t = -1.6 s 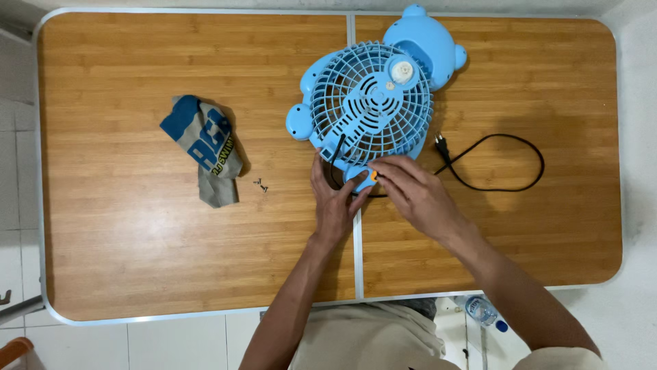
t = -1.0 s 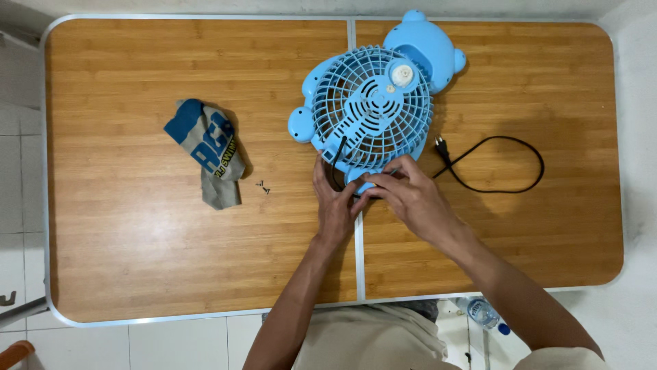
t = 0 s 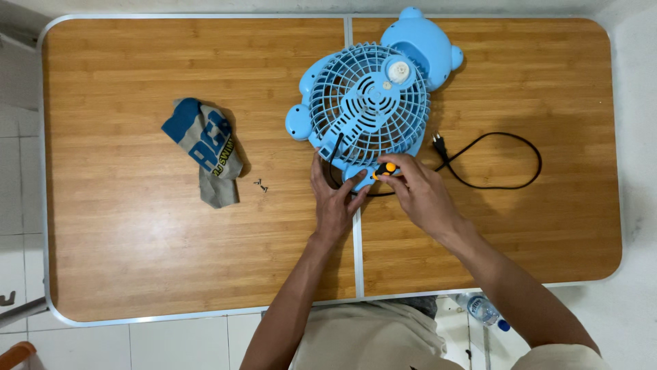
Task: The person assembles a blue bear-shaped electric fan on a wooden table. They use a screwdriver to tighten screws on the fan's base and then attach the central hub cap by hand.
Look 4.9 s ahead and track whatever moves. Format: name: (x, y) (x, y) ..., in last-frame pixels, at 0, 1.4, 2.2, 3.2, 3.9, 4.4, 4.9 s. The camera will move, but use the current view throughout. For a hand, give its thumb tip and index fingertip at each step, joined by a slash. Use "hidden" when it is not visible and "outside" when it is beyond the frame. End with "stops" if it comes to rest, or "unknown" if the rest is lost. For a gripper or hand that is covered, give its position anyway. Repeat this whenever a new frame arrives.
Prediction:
right hand: (380, 180)/(380, 158) (371, 188)/(365, 170) (377, 180)/(366, 167) (379, 182)/(370, 164) (385, 181)/(379, 160) stops

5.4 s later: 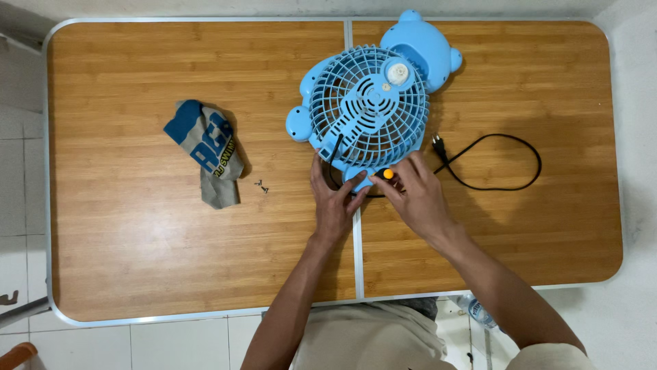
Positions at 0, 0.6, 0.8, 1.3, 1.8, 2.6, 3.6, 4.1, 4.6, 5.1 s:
orange and black screwdriver: (385, 176) (377, 175) (376, 177) (377, 180) (382, 174) (382, 174) (381, 172) (387, 171) (427, 176) (414, 178)
left hand: (367, 191)/(365, 175) (368, 192)/(364, 175) (367, 191)/(362, 174) (368, 190)/(363, 174) (368, 191)/(364, 175) (368, 191)/(364, 176) (368, 191)/(364, 175) (371, 191)/(357, 169) (370, 195)/(343, 167) (367, 195)/(341, 169)
right hand: (373, 184)/(385, 169) (375, 181)/(369, 167) (372, 187)/(365, 168) (373, 189)/(366, 171) (383, 184)/(377, 165) (383, 183)/(378, 166) (381, 182)/(380, 164) (384, 182)/(383, 165) (408, 168)/(426, 157) (397, 167)/(409, 166)

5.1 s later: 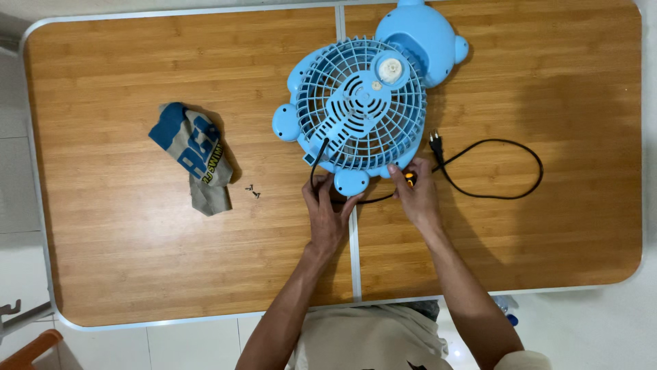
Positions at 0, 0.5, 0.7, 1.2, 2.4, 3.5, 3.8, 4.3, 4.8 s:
orange and black screwdriver: (410, 179) (407, 179) (404, 187) (390, 202) (376, 179) (393, 173) (383, 176) (372, 181) (366, 179)
right hand: (391, 168)/(404, 165) (388, 171)/(404, 166) (381, 185)/(397, 179) (364, 195)/(376, 178) (364, 175)/(371, 176) (394, 167)/(394, 159) (380, 177)/(382, 167) (359, 187)/(368, 171) (359, 197)/(338, 181)

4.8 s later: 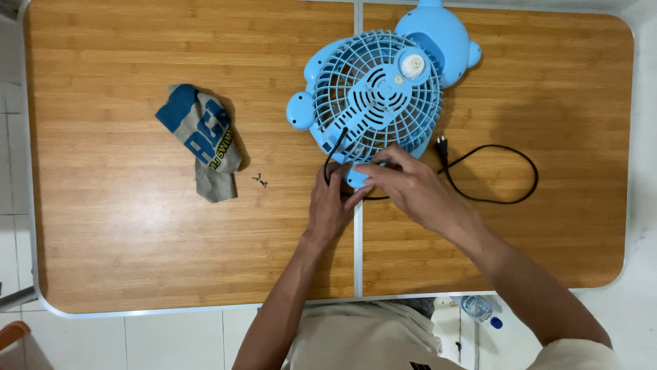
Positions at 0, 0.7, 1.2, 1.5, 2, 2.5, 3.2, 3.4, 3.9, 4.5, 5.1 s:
blue bear-shaped fan: (381, 92) (382, 93) (380, 93) (379, 93) (379, 92) (378, 93) (374, 93) (377, 98) (375, 100) (389, 124) (393, 121)
orange and black screwdriver: (384, 168) (391, 163) (392, 168) (388, 172) (381, 171) (394, 165) hidden hidden hidden hidden (389, 198)
left hand: (369, 190)/(347, 161) (370, 190)/(348, 162) (370, 192)/(344, 160) (369, 191)/(347, 159) (369, 191)/(345, 159) (368, 190)/(345, 158) (358, 175)/(343, 154) (371, 184)/(365, 149) (366, 192)/(359, 154) (357, 201)/(333, 177) (351, 202)/(332, 168)
right hand: (376, 185)/(355, 167) (398, 168)/(391, 147) (397, 177)/(391, 158) (390, 179)/(387, 162) (381, 182)/(373, 163) (397, 172)/(395, 151) (428, 130)/(425, 132) (424, 139)/(420, 137) (415, 149)/(420, 140) (411, 185)/(414, 180) (385, 206)/(397, 187)

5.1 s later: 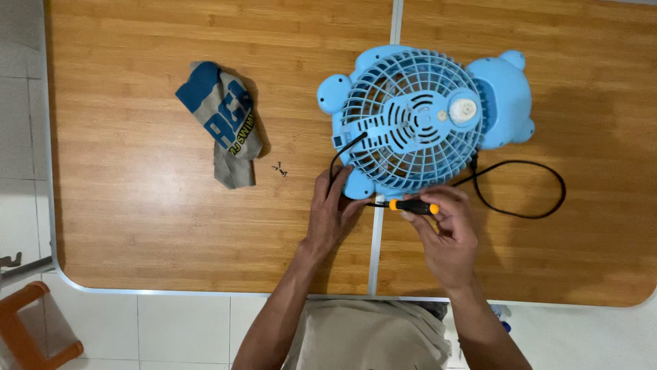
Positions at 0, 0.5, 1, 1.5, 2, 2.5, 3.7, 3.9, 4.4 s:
orange and black screwdriver: (412, 207) (387, 200) (375, 194) (370, 194) (371, 196) hidden hidden (368, 194) hidden
right hand: (407, 214)/(422, 197) (383, 210)/(388, 191) (365, 206)/(379, 193) (360, 206)/(377, 192) (372, 215)/(387, 194) (377, 205)/(379, 187) (371, 209)/(364, 198) (370, 209)/(386, 190) (385, 207)/(366, 180)

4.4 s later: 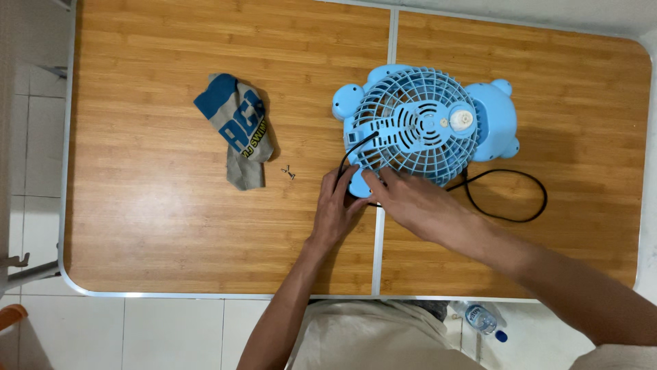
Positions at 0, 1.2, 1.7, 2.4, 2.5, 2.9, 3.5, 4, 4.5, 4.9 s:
orange and black screwdriver: hidden (386, 185) (381, 189) (376, 189) (377, 187) (382, 186) (381, 187) (381, 187) (434, 184) (446, 206)
right hand: (391, 202)/(373, 176) (383, 196)/(388, 180) (381, 203)/(387, 188) (371, 203)/(381, 188) (383, 200)/(382, 184) (375, 202)/(390, 186) (374, 202)/(387, 184) (374, 200)/(384, 185) (427, 195)/(435, 173) (439, 214)/(445, 195)

